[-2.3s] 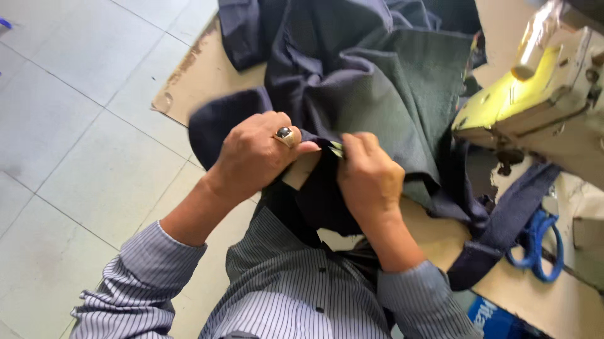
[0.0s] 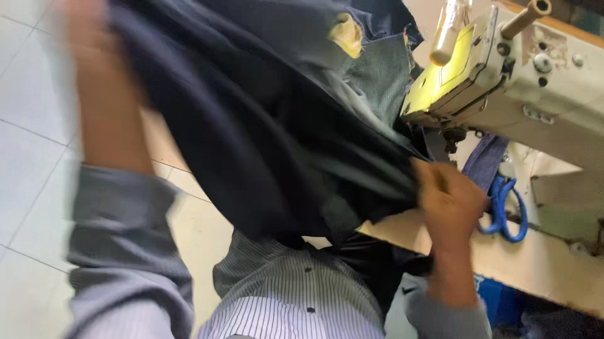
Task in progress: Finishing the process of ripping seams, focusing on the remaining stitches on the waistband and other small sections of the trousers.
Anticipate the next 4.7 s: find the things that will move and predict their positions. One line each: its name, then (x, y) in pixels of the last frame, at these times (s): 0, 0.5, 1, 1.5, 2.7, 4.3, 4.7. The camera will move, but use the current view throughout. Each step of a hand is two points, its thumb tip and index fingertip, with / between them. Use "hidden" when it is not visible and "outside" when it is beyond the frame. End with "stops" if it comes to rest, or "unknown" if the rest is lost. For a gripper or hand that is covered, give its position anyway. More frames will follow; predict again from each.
dark navy trousers: (293, 118) (307, 140) (310, 133) (308, 148) (341, 144) (310, 157) (337, 164)
black thread snips: hidden hidden (307, 181) hidden hidden (473, 226) (531, 192)
left hand: (134, 13)/(113, 5) (274, 133)/(261, 128) (314, 136)/(275, 154) (217, 88)/(203, 86) (327, 122)/(304, 141) unknown
right hand: (412, 176)/(408, 184) (346, 180)/(358, 161) (305, 167)/(309, 168) (432, 178)/(438, 175) (317, 180)/(344, 194) (449, 208)/(448, 230) (516, 166)/(504, 198)

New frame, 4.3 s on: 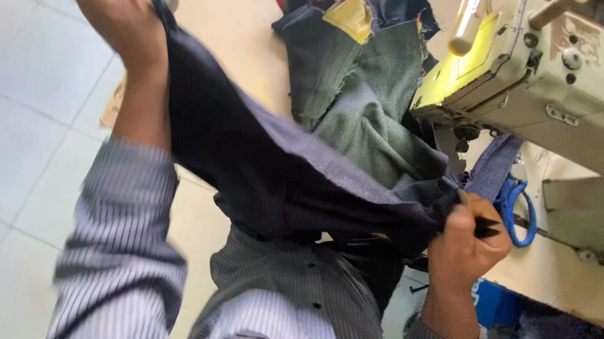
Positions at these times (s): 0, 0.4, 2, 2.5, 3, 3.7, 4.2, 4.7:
dark navy trousers: (316, 146) (344, 154) (311, 106) (313, 122) (325, 124) (313, 120) (313, 123) (310, 126)
black thread snips: (485, 227) (548, 193) (407, 161) (414, 217) (414, 179) (400, 177) (389, 181) (407, 201)
right hand: (460, 207)/(457, 229) (534, 165)/(518, 198) (374, 144)/(364, 158) (380, 217)/(376, 218) (389, 172)/(394, 181) (373, 167)/(373, 172) (359, 170)/(365, 179) (410, 191)/(392, 181)

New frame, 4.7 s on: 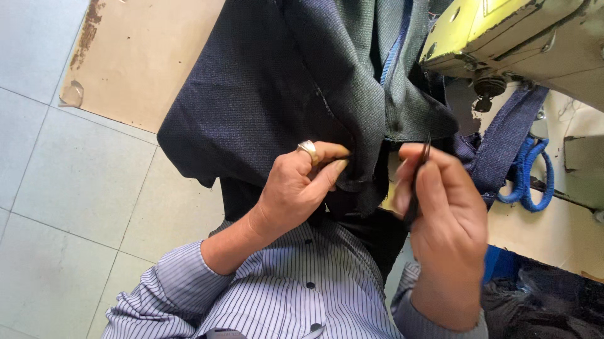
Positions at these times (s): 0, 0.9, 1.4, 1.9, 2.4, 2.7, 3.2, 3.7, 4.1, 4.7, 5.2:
black thread snips: (418, 179) (359, 184) (384, 159) (386, 145) (397, 153) (368, 198) (363, 191) (354, 189) (355, 189) (351, 184) (373, 151)
left hand: (344, 164)/(349, 156) (335, 167)/(344, 173) (337, 173)/(341, 174) (344, 183)/(331, 195) (343, 166)/(340, 163) (340, 173)/(339, 167) (335, 171)/(338, 173) (326, 174)/(336, 173) (325, 171)/(337, 169) (326, 168)/(337, 172) (335, 170)/(331, 177)
right hand: (422, 168)/(400, 156) (360, 168)/(344, 186) (345, 162)/(354, 150) (351, 136)/(359, 146) (377, 151)/(375, 145) (373, 177)/(349, 195) (355, 168)/(346, 188) (353, 172)/(340, 192) (354, 172)/(339, 196) (349, 165)/(337, 188) (338, 158)/(339, 159)

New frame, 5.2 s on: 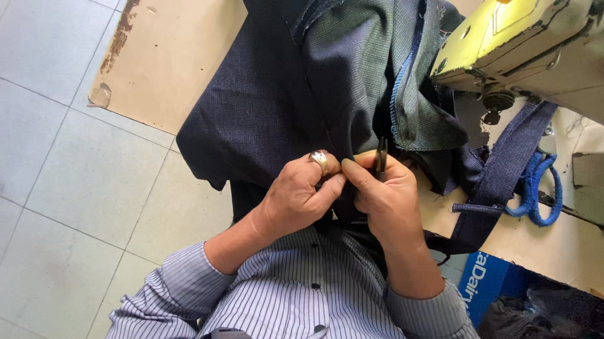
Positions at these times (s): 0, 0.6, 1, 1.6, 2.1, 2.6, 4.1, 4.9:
black thread snips: (381, 158) (396, 163) (369, 205) (372, 194) (405, 181) (396, 158) (412, 167) (419, 162)
left hand: (344, 175)/(340, 182) (350, 161)/(349, 162) (351, 172)/(348, 167) (349, 173)/(347, 177) (348, 169)/(352, 172) (353, 171)/(345, 182) (366, 164)/(343, 173) (362, 159)/(340, 158)
right hand: (347, 164)/(348, 166) (364, 157)/(362, 157) (378, 185)/(353, 197) (366, 172)/(357, 190) (405, 153)/(380, 162) (361, 144)/(363, 159) (384, 155)/(380, 159) (382, 138)/(378, 138)

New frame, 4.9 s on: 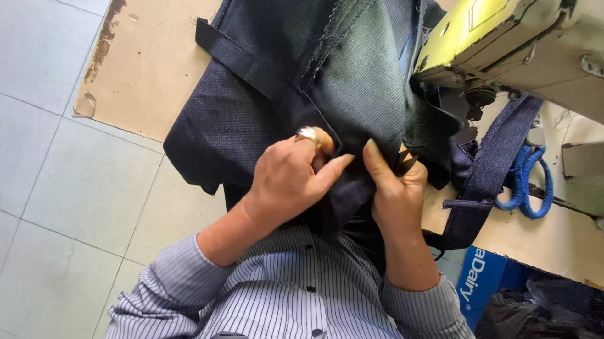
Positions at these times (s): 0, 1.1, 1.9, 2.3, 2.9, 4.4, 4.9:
black thread snips: (405, 161) (410, 159) (410, 161) (426, 166) (361, 193) (380, 184) (385, 164)
left hand: (347, 160)/(326, 160) (348, 156)/(327, 168) (355, 160)/(322, 167) (331, 147)/(334, 142) (331, 155)/(333, 152) (323, 148)/(332, 147) (331, 162)/(337, 158)
right hand: (367, 138)/(363, 138) (368, 137)/(366, 133) (368, 138)/(368, 137) (379, 142)/(382, 140) (372, 167)/(332, 185) (380, 149)/(358, 165) (346, 159)/(362, 143)

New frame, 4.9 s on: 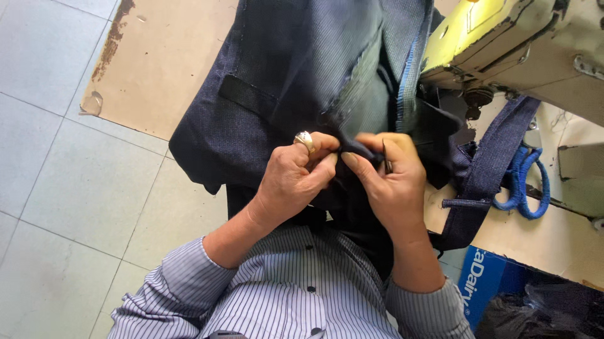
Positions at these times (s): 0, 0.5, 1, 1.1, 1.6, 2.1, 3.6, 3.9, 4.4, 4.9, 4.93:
black thread snips: (386, 160) (385, 141) (401, 137) (402, 144) (396, 141) (393, 138) (365, 188) (364, 186) (400, 176) (375, 126) (375, 126)
left hand: (334, 158)/(339, 154) (348, 145)/(341, 162) (338, 159)/(323, 161) (346, 154)/(324, 151) (345, 152)/(345, 160) (344, 150)/(343, 156) (348, 159)/(345, 167) (345, 161)/(338, 173) (335, 155)/(340, 158) stops
right hand: (348, 155)/(364, 140) (351, 134)/(349, 139) (369, 123)/(364, 127) (370, 131)/(366, 134) (375, 132)/(362, 145) (360, 131)/(362, 143) (371, 167)/(348, 193) (365, 164)/(349, 191) (398, 154)/(373, 168) (345, 130)/(356, 151) (345, 130)/(356, 151)

